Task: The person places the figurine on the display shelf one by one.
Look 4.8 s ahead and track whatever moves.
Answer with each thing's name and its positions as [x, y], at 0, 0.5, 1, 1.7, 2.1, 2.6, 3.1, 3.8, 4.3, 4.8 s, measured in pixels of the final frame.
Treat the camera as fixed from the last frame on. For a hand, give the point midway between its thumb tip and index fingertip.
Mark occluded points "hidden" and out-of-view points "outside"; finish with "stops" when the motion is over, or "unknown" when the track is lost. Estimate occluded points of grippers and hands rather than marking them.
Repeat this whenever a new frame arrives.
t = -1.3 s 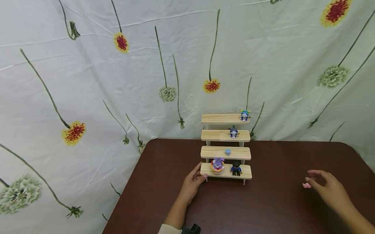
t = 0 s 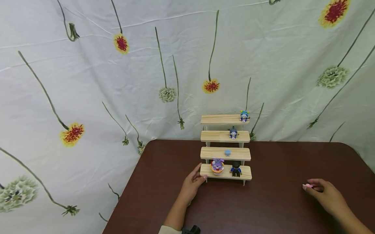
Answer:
small pink figurine: [308, 187] [309, 186] [311, 182] [307, 177] [303, 175] [298, 169] [291, 165] [280, 157] [274, 151] [265, 143]
right hand: [297, 181] [298, 182] [300, 178] [295, 175] [291, 171] [286, 166] [279, 162] [271, 155] [264, 148] [255, 142]

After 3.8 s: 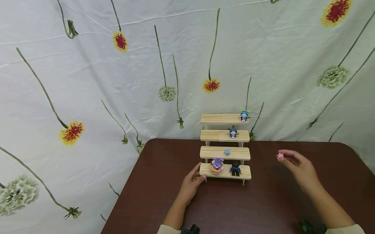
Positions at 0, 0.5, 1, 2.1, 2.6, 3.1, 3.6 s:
small pink figurine: [280, 157] [274, 150] [265, 142] [248, 136] [244, 135] stops
right hand: [270, 155] [263, 148] [254, 142] [240, 134] [236, 134] [235, 134] [240, 132]

